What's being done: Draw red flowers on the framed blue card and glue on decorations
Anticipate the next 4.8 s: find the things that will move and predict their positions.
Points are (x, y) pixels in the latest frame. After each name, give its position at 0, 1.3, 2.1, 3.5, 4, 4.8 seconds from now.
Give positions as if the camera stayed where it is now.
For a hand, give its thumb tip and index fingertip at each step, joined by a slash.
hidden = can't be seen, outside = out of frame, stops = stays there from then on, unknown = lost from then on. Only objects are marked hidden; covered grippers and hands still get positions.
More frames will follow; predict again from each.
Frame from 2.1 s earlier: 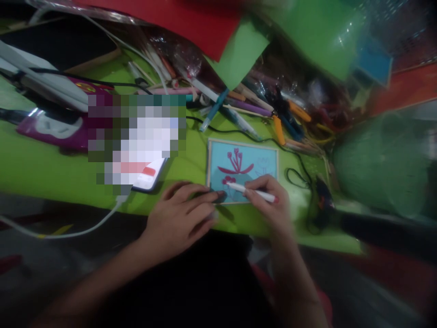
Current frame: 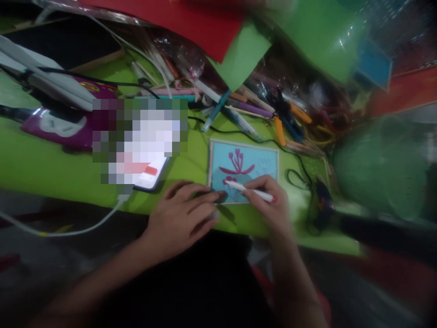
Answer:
right hand: (243, 190)/(245, 189) (243, 191)/(247, 190) (250, 189)/(254, 190) stops

